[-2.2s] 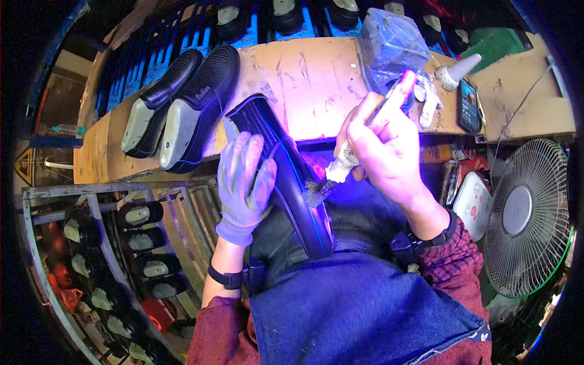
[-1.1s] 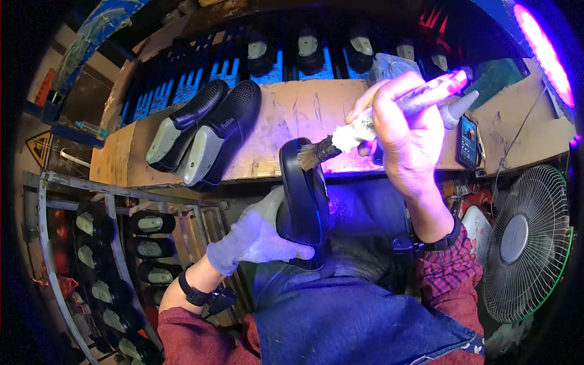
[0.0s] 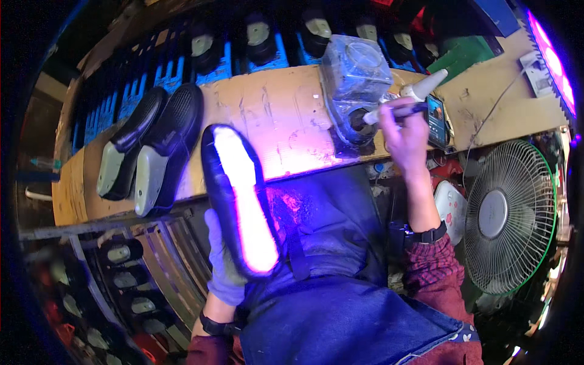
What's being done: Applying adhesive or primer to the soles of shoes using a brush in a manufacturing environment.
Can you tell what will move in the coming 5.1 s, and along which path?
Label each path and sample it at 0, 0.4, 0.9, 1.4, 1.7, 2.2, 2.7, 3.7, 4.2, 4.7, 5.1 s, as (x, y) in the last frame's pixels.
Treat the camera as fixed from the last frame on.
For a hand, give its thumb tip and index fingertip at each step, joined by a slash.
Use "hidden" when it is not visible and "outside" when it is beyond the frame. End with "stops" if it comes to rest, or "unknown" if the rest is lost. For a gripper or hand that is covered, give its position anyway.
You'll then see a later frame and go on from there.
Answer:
glue brush with cloth-wrapped handle: (383, 114) (317, 167) (293, 156) (280, 215) (272, 296) (315, 125) (392, 116) (388, 115) (378, 123) (402, 144) (286, 134)
black slip-on shoe on a last: (239, 201) (251, 188) (256, 190) (234, 169) (222, 177) (205, 188) (167, 76) hidden hidden hidden hidden
black slip-on shoe on a last: (169, 148) (169, 148) (169, 148) (169, 148) (169, 148) (169, 148) (169, 148) (171, 140) (206, 144) (251, 211) (253, 218)
left hand: (208, 213)/(244, 193) (238, 203)/(257, 187) (239, 202)/(259, 190) (225, 203)/(260, 185) (238, 205)/(235, 179) (236, 196)/(226, 171) (158, 51)/(180, 50) (187, 160)/(158, 110) (208, 181)/(196, 107) (233, 205)/(222, 175) (259, 237)/(244, 206)
right hand: (382, 109)/(388, 110) (315, 149)/(323, 153) (277, 151)/(291, 155) (271, 253)/(271, 230) (297, 297)/(283, 265) (301, 152)/(270, 92) (397, 121)/(399, 106) (387, 113)/(389, 112) (376, 123)/(379, 113) (398, 137)/(395, 136) (278, 124)/(285, 130)

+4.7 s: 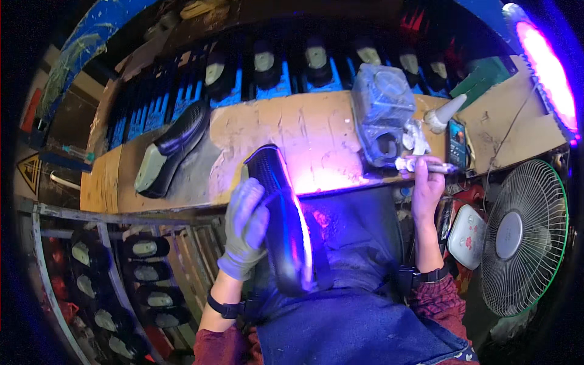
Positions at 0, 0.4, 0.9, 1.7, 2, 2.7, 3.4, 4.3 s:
glue brush with cloth-wrapped handle: (420, 165) (316, 153) (300, 139) (377, 244) (402, 286) (349, 159) (408, 137) (308, 135)
black slip-on shoe on a last: (281, 219) (280, 225) (280, 227) (294, 231) (286, 225) (291, 221) (274, 215) (289, 204)
left hand: (265, 213)/(257, 186) (285, 245)/(274, 215) (287, 249)/(276, 219) (275, 212)/(277, 204) (280, 214)/(262, 175) (299, 266)/(289, 199) (250, 219)/(290, 207) (269, 210)/(286, 204)
right hand: (416, 158)/(413, 157) (309, 144)/(315, 149) (294, 128)/(303, 134) (355, 241)/(363, 236) (373, 292)/(385, 269) (346, 142)/(348, 144) (407, 131)/(412, 134) (298, 126)/(311, 131)

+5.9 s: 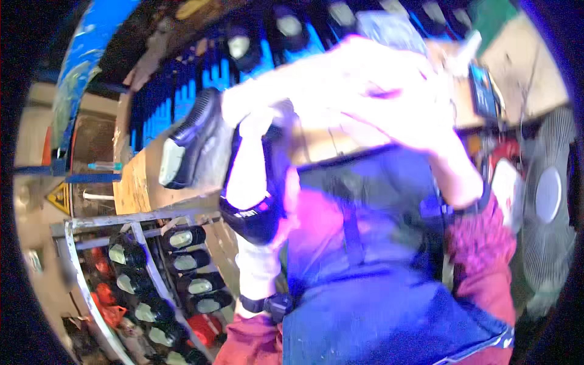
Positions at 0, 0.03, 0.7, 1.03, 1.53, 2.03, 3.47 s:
glue brush with cloth-wrapped handle: (333, 102) (344, 96) (432, 82) (431, 86) (425, 93) (442, 101) (344, 162)
black slip-on shoe on a last: (255, 173) (257, 168) (204, 51) hidden hidden hidden hidden
black slip-on shoe on a last: (189, 139) (189, 139) (189, 139) (189, 139) (223, 139) (269, 165) (301, 205)
left hand: (295, 191)/(280, 167) (295, 191)/(281, 166) (218, 32)/(199, 30) (213, 53)/(195, 59) (228, 160)/(206, 111) (268, 158)/(238, 138) (311, 222)/(288, 188)
right hand: (353, 107)/(344, 90) (352, 104)/(343, 87) (435, 84)/(440, 74) (436, 83)/(435, 76) (421, 93)/(422, 86) (442, 94)/(439, 94) (328, 150)/(336, 154)

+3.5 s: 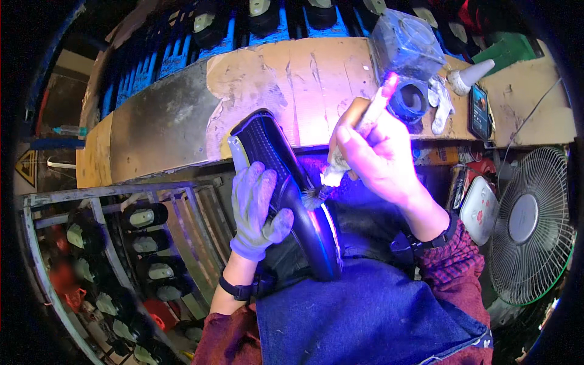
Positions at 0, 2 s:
glue brush with cloth-wrapped handle: (349, 151) (433, 98)
black slip-on shoe on a last: (287, 193) (307, 144)
left hand: (294, 213)/(271, 171) (245, 146)/(275, 132)
right hand: (333, 135)/(339, 141) (431, 86)/(431, 93)

